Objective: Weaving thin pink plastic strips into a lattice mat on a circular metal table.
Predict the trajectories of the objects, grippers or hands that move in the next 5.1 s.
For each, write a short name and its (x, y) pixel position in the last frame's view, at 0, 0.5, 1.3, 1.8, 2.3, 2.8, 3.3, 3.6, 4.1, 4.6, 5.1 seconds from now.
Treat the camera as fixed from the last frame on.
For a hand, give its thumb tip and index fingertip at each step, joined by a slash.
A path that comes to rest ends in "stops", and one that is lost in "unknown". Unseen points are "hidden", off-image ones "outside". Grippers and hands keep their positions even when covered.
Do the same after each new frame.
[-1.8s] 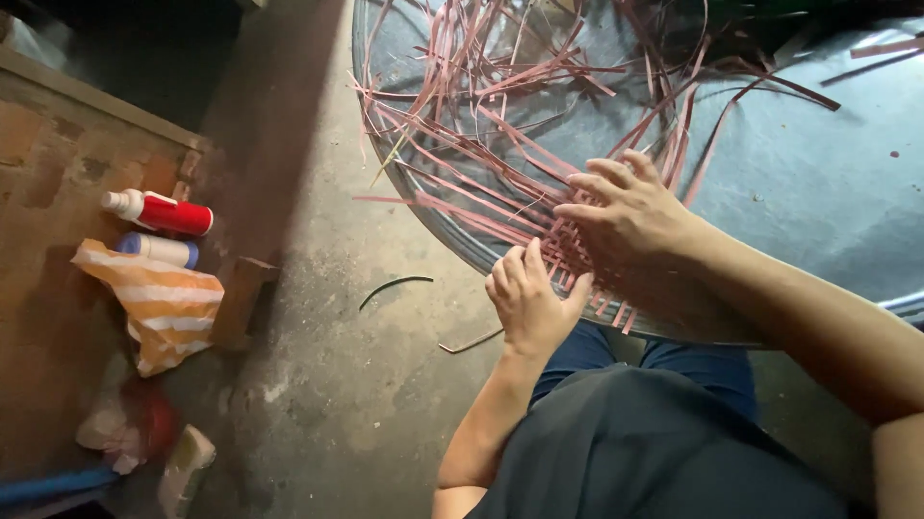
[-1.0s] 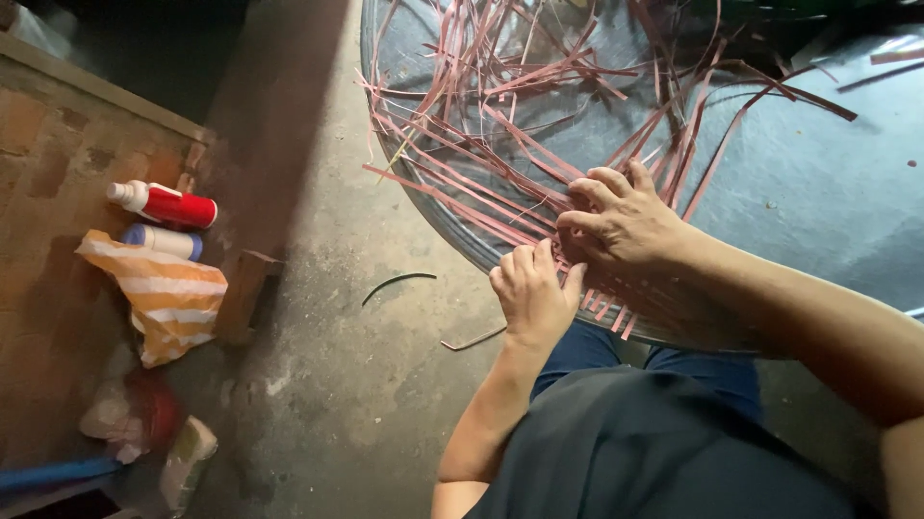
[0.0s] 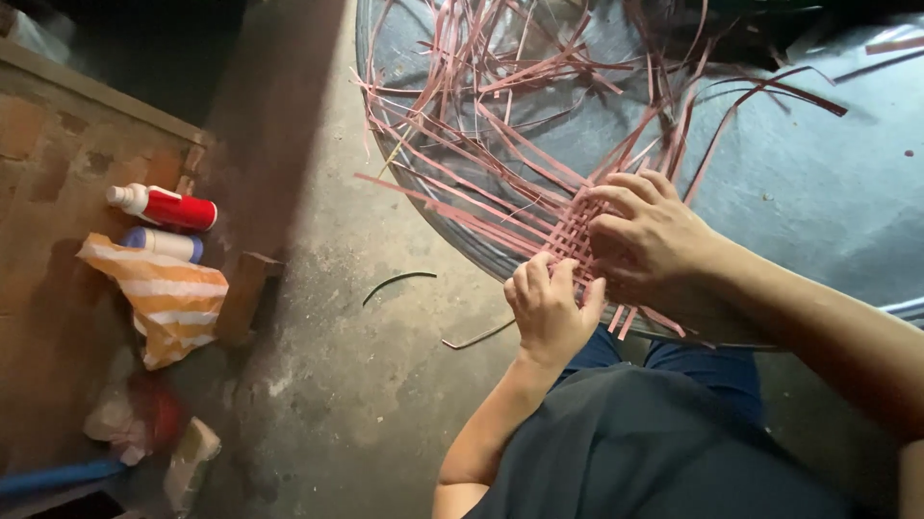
left hand: (601, 283)/(571, 268) (600, 286)/(570, 274) (605, 301)/(560, 288) (607, 300)/(564, 289) (603, 295)/(561, 273) (599, 291)/(564, 271) (602, 292)/(553, 264) (602, 294)/(560, 268) (597, 298)/(549, 275) (600, 296)/(550, 277) (602, 299)/(543, 270)

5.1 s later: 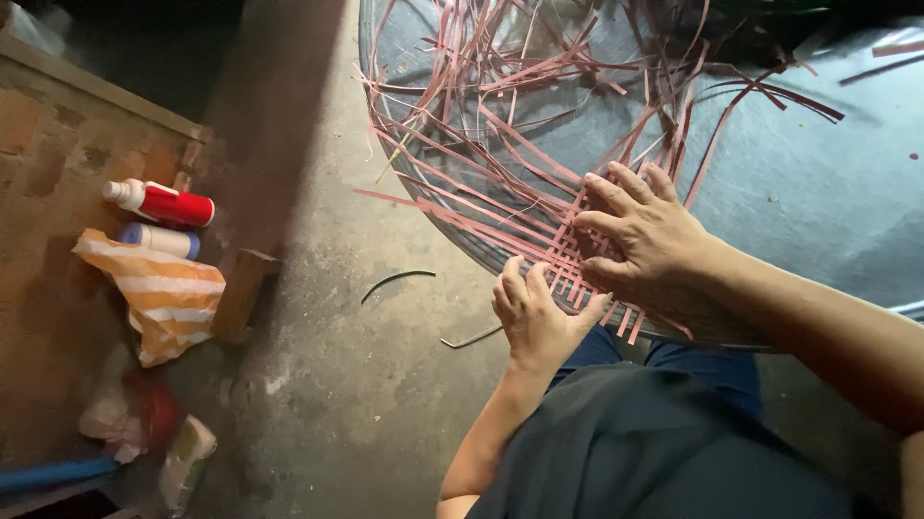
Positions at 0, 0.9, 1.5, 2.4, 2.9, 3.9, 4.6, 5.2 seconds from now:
pink woven lattice mat: (605, 257) (602, 257) (605, 259) (605, 260) (653, 251) (670, 251) stops
left hand: (605, 299)/(545, 270) (595, 298)/(540, 277) (598, 300)/(535, 258) (601, 298)/(545, 264) (639, 300)/(640, 278) (644, 245)/(651, 195) (645, 174)/(632, 170) (638, 162)/(640, 153)
right hand: (586, 268)/(579, 222) (583, 266)/(566, 234) (565, 269)/(554, 221) (585, 246)/(567, 196) (664, 301)/(686, 200) (647, 267)/(658, 172) (639, 260)/(653, 177) (629, 262)/(653, 168)

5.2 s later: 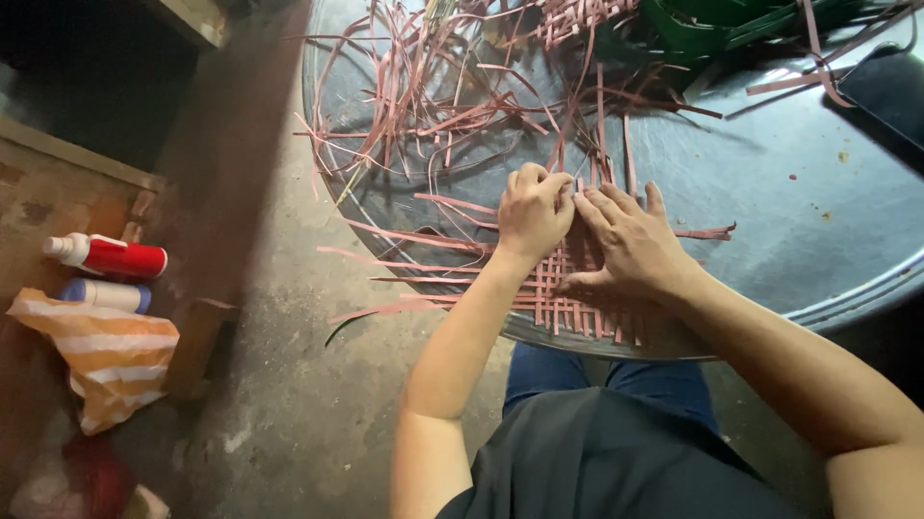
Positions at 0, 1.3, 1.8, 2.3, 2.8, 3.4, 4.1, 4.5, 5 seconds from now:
thin pink plastic strip: hidden hidden hidden hidden hidden (379, 136) (322, 60) (457, 70) (669, 168)
left hand: (564, 194)/(565, 185) (569, 150)/(565, 143) (553, 214)/(570, 200) (572, 243)/(565, 190) (572, 234)/(571, 191) (381, 141)/(379, 136) (324, 49)/(330, 52) (448, 68)/(466, 56) (600, 143)/(617, 154)
right hand: (563, 287)/(576, 199) (557, 291)/(563, 205) (559, 288)/(565, 206) (556, 298)/(573, 200) (559, 301)/(574, 201) (649, 200)/(681, 145) (650, 187)/(676, 147) (638, 190)/(653, 166) (661, 174)/(668, 150)

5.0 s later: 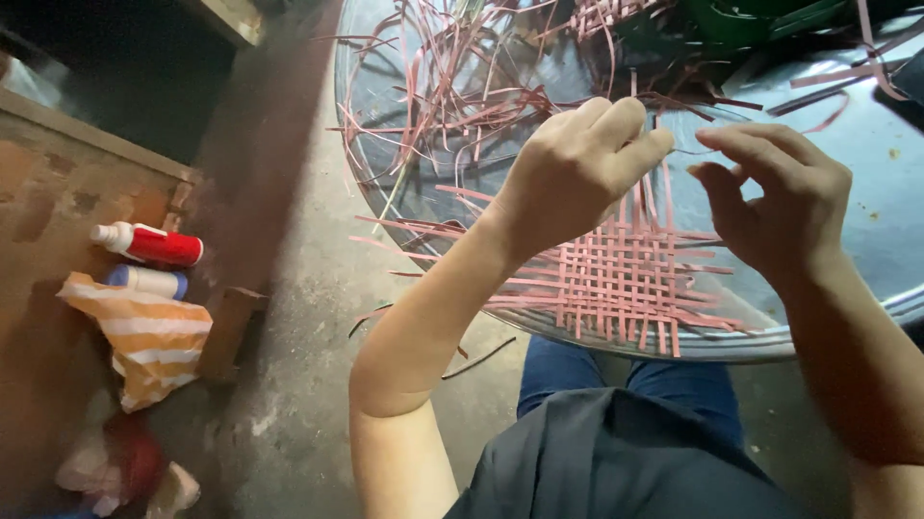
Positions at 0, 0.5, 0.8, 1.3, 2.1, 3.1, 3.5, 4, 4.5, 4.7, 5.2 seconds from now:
thin pink plastic strip: (702, 151) (725, 163) (722, 159) (763, 159) (806, 214) (802, 189) (820, 188) (814, 196) (808, 195) stops
left hand: (631, 127)/(649, 138) (572, 150)/(567, 161) (551, 148)/(543, 155) (619, 160)/(632, 100) (653, 209)/(645, 209) (650, 217)/(639, 210) (646, 218)/(647, 210) (643, 217)/(651, 208) (642, 213)/(638, 206) (642, 213)/(632, 208) (637, 218)/(631, 192)
right hand: (693, 162)/(702, 136) (748, 155)/(758, 162) (753, 152)/(768, 159) (762, 165)/(751, 154) (780, 210)/(774, 211) (754, 195)/(715, 173) (736, 174)/(702, 180) (727, 178)/(696, 181) (695, 183)/(691, 189) (693, 186)/(689, 196) (691, 191)/(671, 192)

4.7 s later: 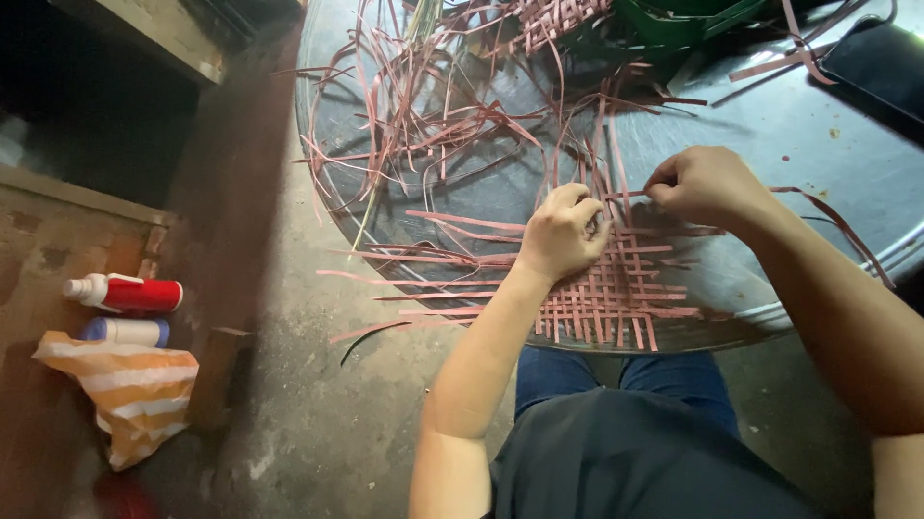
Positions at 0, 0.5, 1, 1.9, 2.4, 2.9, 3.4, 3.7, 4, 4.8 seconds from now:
thin pink plastic strip: (754, 190) (756, 184) (755, 184) (755, 186) (751, 186) (735, 186) (731, 180) (727, 171) (727, 167) (728, 157)
left hand: (606, 220)/(596, 216) (602, 224)/(593, 201) (593, 206)/(595, 197) (585, 201)/(592, 185) (581, 201)/(587, 186) (585, 202)/(582, 174) (582, 202)/(580, 172) (576, 197)/(582, 195) (581, 205)/(582, 200) (591, 182)/(583, 156)
right hand: (650, 190)/(648, 198) (649, 194)/(631, 196) (649, 193)/(628, 196) (649, 197)/(631, 197) (661, 197)/(652, 201) (612, 210)/(601, 204) (606, 217)/(592, 203) (614, 216)/(594, 203) (618, 218)/(599, 208) (612, 224)/(600, 214)

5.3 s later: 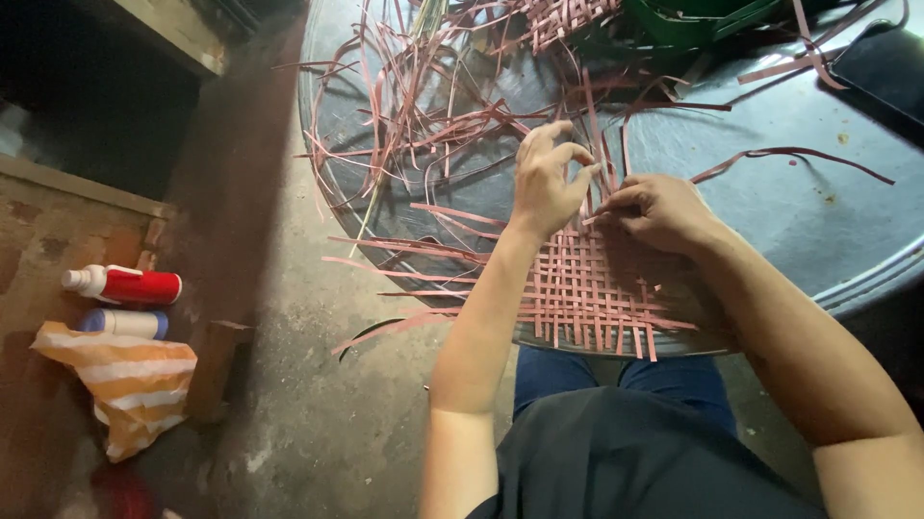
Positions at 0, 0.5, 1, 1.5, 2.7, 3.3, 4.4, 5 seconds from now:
thin pink plastic strip: (736, 159) (735, 159) (736, 159) (737, 163) (739, 172) (730, 205) (708, 147) (706, 145)
left hand: (596, 166)/(589, 163) (585, 198)/(584, 167) (586, 213)/(587, 207) (579, 223)/(581, 215) (592, 241)/(572, 224) (587, 222)/(571, 223) (570, 202)/(572, 195) (576, 199)/(569, 203)
right hand: (613, 220)/(602, 211) (609, 213)/(603, 209) (612, 216)/(605, 208) (607, 209)/(604, 204) (662, 197)/(661, 202) (650, 211)/(654, 218) (609, 234)/(583, 224) (611, 235)/(587, 224)

